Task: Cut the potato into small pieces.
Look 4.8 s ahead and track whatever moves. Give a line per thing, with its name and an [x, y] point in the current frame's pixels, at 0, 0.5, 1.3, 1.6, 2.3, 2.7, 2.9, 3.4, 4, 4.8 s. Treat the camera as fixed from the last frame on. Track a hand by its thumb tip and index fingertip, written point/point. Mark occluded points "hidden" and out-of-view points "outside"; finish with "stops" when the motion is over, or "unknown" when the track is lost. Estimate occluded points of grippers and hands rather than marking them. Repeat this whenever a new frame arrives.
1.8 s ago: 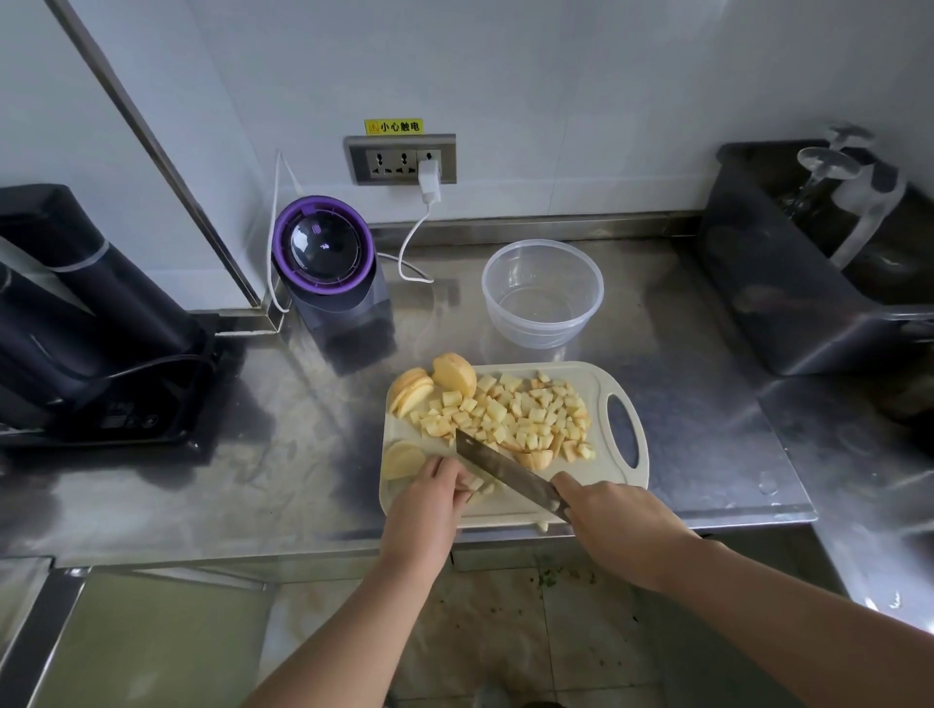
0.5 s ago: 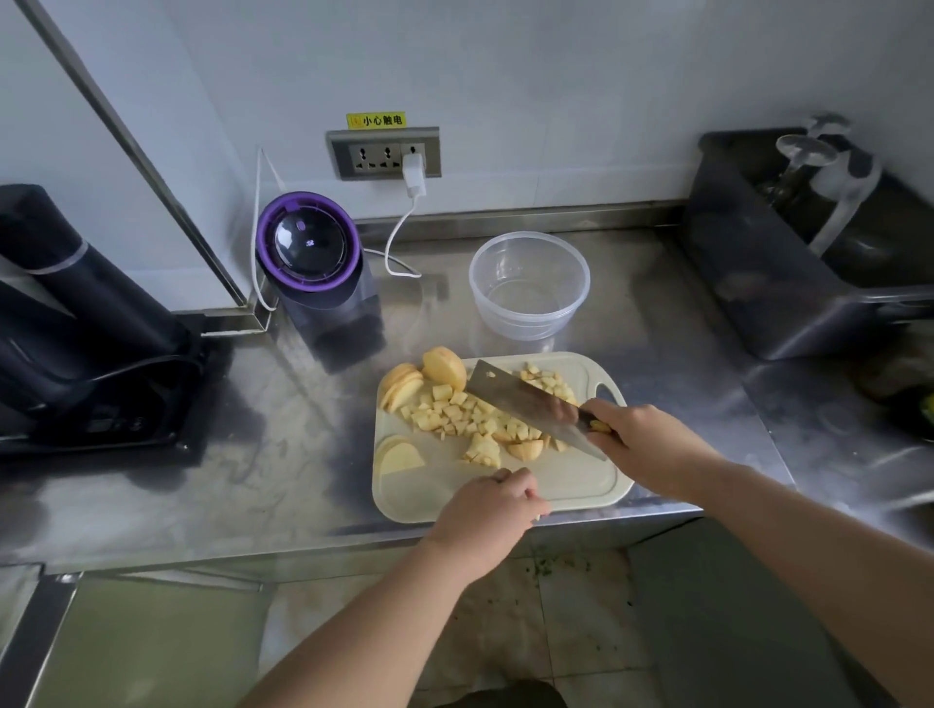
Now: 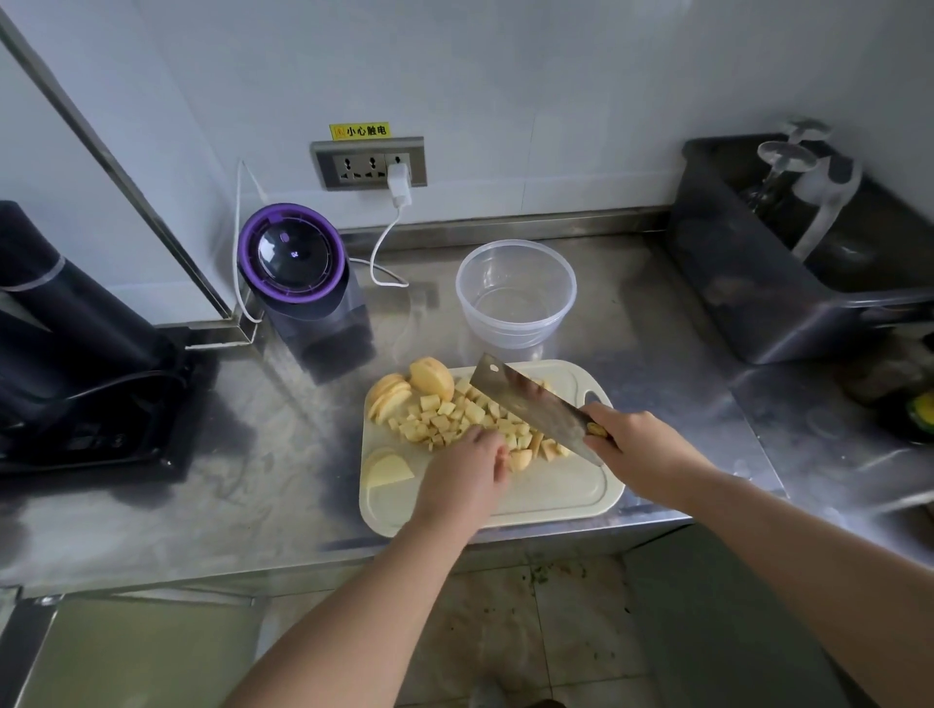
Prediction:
steel cleaver with black handle: [543, 410] [512, 421] [496, 468] [482, 471] [446, 473] [446, 480] [443, 481] [434, 474] [429, 479] [432, 466]
half-round potato slice: [387, 470] [387, 470] [395, 475] [402, 510] [404, 481] [409, 482] stops
left hand: [505, 450]/[507, 442] [397, 433]/[405, 413] [406, 470]/[411, 455] [412, 514]/[415, 479] [422, 488]/[406, 464] [400, 485]/[406, 467] [403, 487]/[405, 468] [410, 486]/[405, 475] stops
right hand: [585, 425]/[575, 413] [555, 435]/[546, 428] [541, 475]/[529, 459] [525, 481]/[515, 468] [497, 510]/[482, 488] [500, 523]/[481, 500] [503, 525]/[476, 497] [504, 511]/[473, 485] [497, 523]/[468, 494] [490, 512]/[468, 484]

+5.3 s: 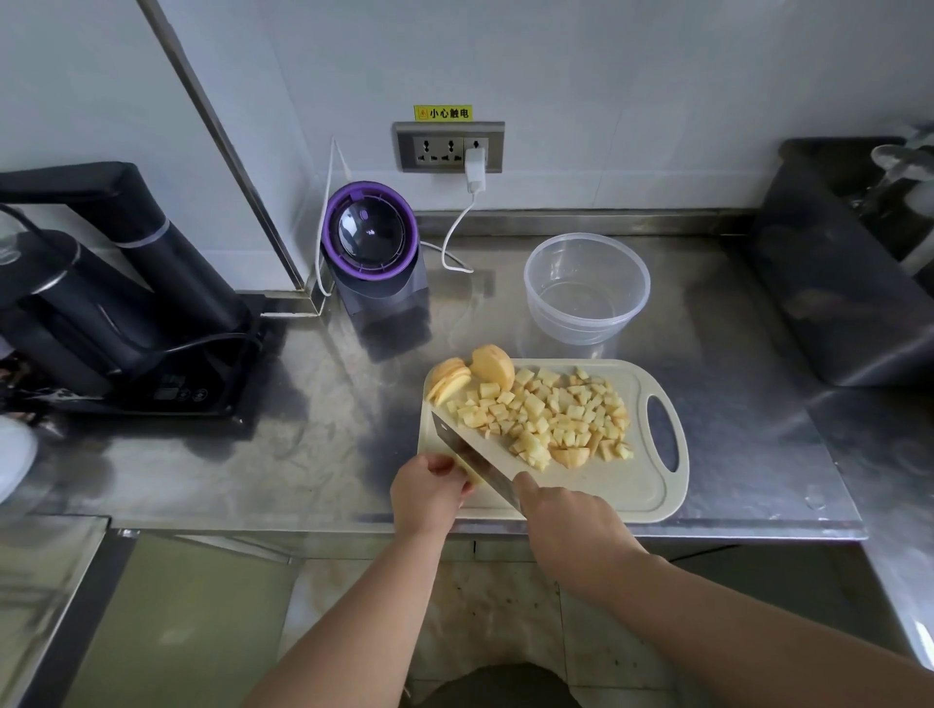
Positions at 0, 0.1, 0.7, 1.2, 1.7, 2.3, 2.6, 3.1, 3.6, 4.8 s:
steel cleaver with black handle: [482, 467] [481, 467] [481, 469] [507, 429] [535, 420] [516, 463] [507, 470] [511, 464] [492, 477] [490, 484]
left hand: [462, 467]/[466, 463] [464, 467]/[467, 467] [460, 472]/[466, 464] [446, 457]/[452, 448] [466, 466]/[486, 434] [490, 477]/[458, 446] [487, 486]/[463, 451] [485, 484]/[460, 455] [478, 482]/[477, 461] [458, 511]/[460, 500]
right hand: [542, 520]/[516, 485] [542, 523]/[514, 485] [538, 534]/[511, 490] [562, 482]/[548, 457] [586, 466]/[573, 446] [572, 511]/[551, 481] [567, 526]/[541, 495] [575, 516]/[546, 484] [560, 532]/[530, 500] [554, 535]/[528, 505]

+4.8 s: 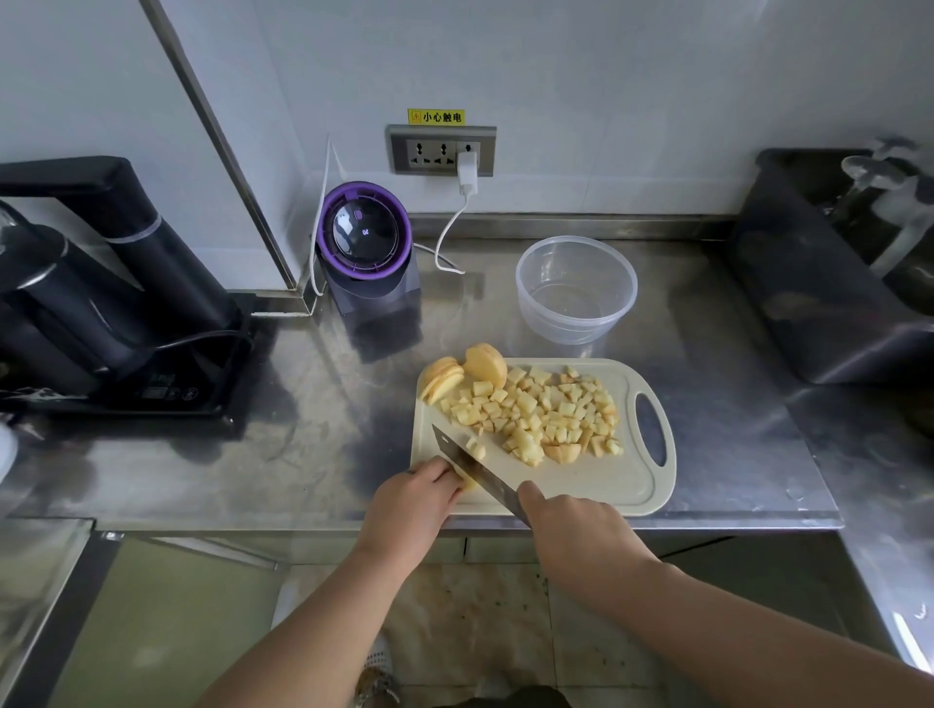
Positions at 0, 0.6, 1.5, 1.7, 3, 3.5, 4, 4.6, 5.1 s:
steel cleaver with black handle: [486, 479] [484, 475] [471, 482] [469, 485] [574, 407] [574, 420] [567, 426] [560, 422] [524, 453]
left hand: [453, 508]/[455, 496] [439, 510]/[445, 502] [422, 525]/[441, 503] [425, 519]/[435, 505] [507, 466]/[512, 411] [484, 382]/[515, 387] [508, 380]/[545, 376] [441, 351]/[464, 337] [447, 385]/[441, 370]
right hand: [549, 528]/[523, 499] [541, 526]/[519, 495] [536, 533]/[505, 497] [532, 536]/[502, 499] [598, 424]/[600, 424] [691, 477]/[639, 440] [673, 473]/[629, 436] [653, 478]/[615, 442] [569, 444]/[542, 438]

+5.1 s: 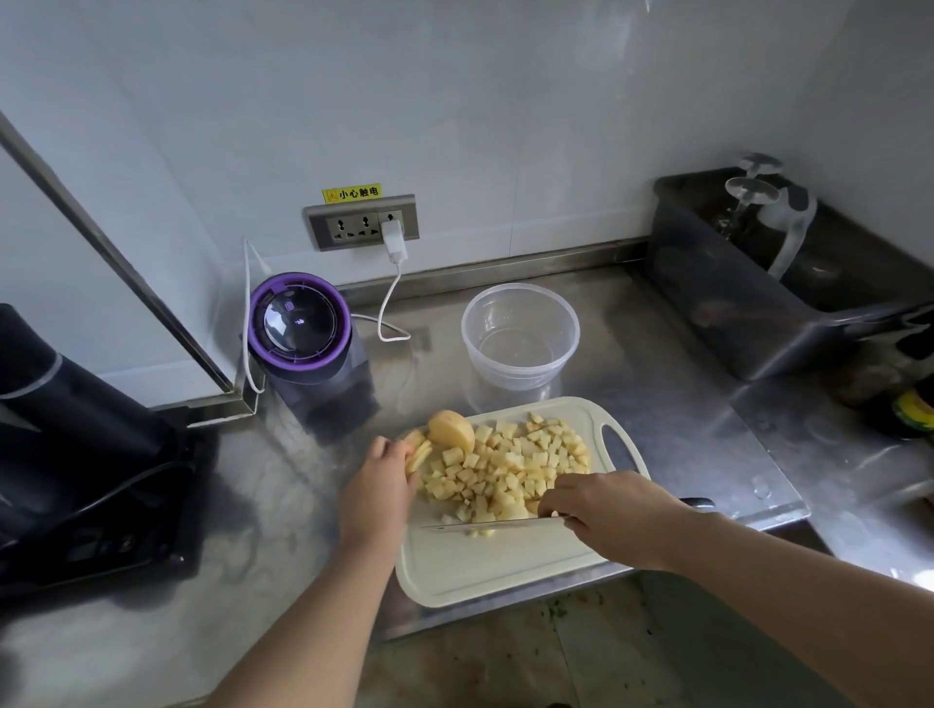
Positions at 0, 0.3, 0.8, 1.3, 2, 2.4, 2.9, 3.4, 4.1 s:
steel cleaver with black handle: [511, 523] [512, 522] [508, 534] [507, 530] [493, 506] [506, 496] [489, 510] [472, 518] [476, 521]
half-round potato slice: [417, 455] [420, 458] [417, 454] [417, 456] [370, 483] [439, 545] [450, 550] [450, 534] [451, 533]
pile of diced potato: [504, 469] [504, 469] [508, 470] [508, 466] [517, 454] [520, 450] [517, 469] stops
left hand: [417, 464]/[407, 448] [417, 464]/[409, 457] [411, 457]/[396, 448] [413, 460]/[397, 445] [371, 487]/[366, 481] [434, 539]/[421, 521] [467, 568]/[430, 510] [471, 545]/[424, 514] [444, 546]/[440, 528]
right hand: [553, 504]/[525, 501] [558, 506]/[528, 504] [553, 517]/[525, 514] [552, 521]/[527, 515] [536, 500]/[527, 508] [549, 490]/[543, 501] [544, 525]/[530, 525] [534, 539]/[516, 535] [529, 540]/[522, 546]

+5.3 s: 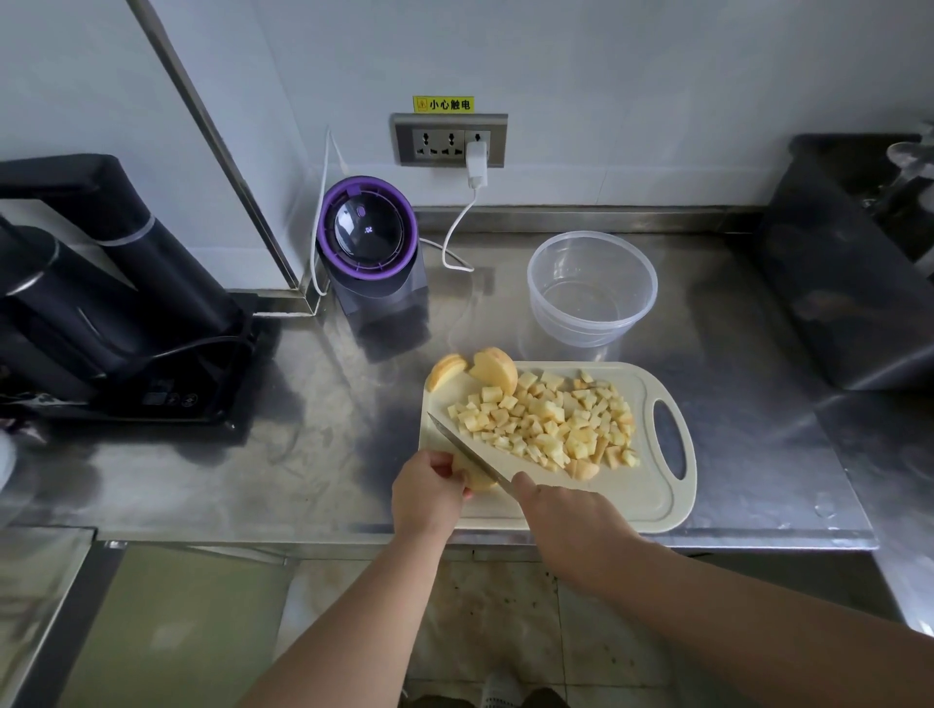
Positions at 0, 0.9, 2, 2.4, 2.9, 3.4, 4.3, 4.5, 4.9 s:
steel cleaver with black handle: [479, 458] [475, 465] [468, 468] [463, 469] [488, 454] [504, 496] [543, 450] [580, 411] [623, 425]
left hand: [459, 469]/[462, 459] [460, 475]/[462, 463] [461, 478]/[461, 467] [454, 477]/[456, 464] [398, 439]/[404, 429] [474, 457]/[499, 489] [497, 414]/[532, 425] [554, 433]/[585, 406] [606, 440]/[597, 408]
right hand: [543, 512]/[518, 480] [541, 524]/[514, 487] [529, 522]/[503, 489] [525, 528]/[501, 493] [568, 500]/[530, 464] [583, 505]/[532, 472] [636, 475]/[574, 431] [667, 445]/[616, 408] [724, 484]/[672, 438]

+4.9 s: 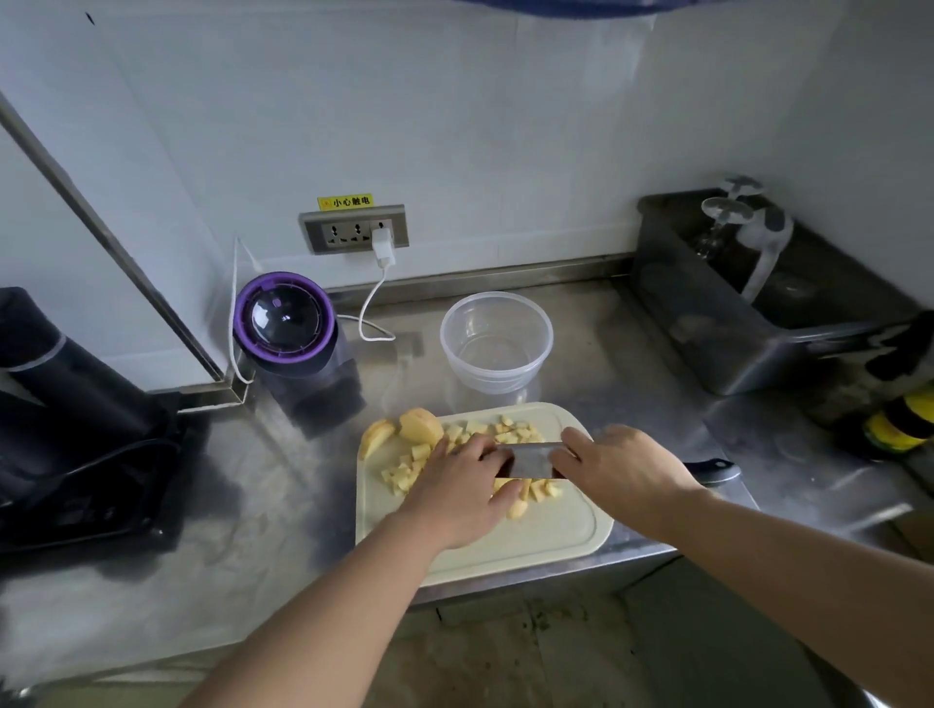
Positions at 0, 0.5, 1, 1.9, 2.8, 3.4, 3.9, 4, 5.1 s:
steel cleaver with black handle: [534, 460] [545, 446] [511, 453] [500, 450] [507, 450] [509, 451] [507, 450] [507, 450] [441, 520]
half-round potato slice: [422, 530] [422, 530] [425, 531] [430, 534] [438, 530] [443, 534] [443, 535] [443, 536] [400, 542]
left hand: [518, 476]/[511, 448] [448, 454]/[467, 443] [397, 541]/[406, 508] [411, 549]/[403, 543] [431, 498]/[435, 483] [440, 513]/[437, 497] [439, 514]/[443, 502] [445, 518]/[448, 505] [407, 548]/[387, 512]
right hand: [623, 496]/[575, 463] [624, 455]/[580, 434] [553, 467]/[529, 447] [545, 472]/[521, 452] [554, 468]/[529, 449] [557, 469]/[532, 447] [556, 469]/[531, 448] [555, 468]/[530, 447] [503, 546]/[474, 519]

